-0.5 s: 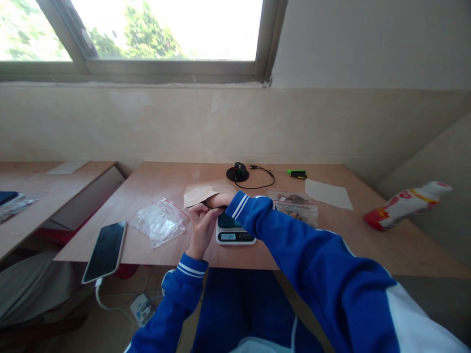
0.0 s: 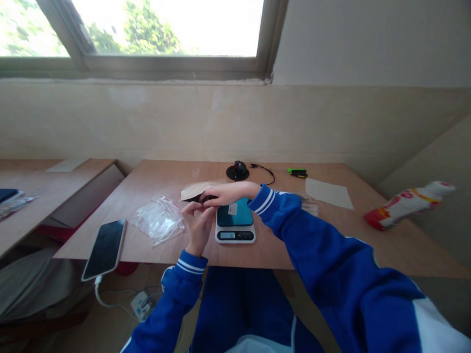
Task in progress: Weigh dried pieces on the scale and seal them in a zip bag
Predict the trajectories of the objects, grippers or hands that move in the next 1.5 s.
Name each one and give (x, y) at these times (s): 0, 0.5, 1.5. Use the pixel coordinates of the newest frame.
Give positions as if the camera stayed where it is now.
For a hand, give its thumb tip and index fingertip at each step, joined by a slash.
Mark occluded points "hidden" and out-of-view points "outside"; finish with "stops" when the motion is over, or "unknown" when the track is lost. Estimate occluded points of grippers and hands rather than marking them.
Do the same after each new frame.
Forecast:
brown paper pouch: (200, 192) (202, 188) (209, 185)
handful of dried pieces: hidden (212, 185) (239, 202)
left hand: (214, 209)/(215, 209) (210, 204)/(211, 204) (207, 196)/(210, 190)
right hand: (205, 207)/(201, 211) (212, 188)/(208, 187) (232, 212)/(231, 209)

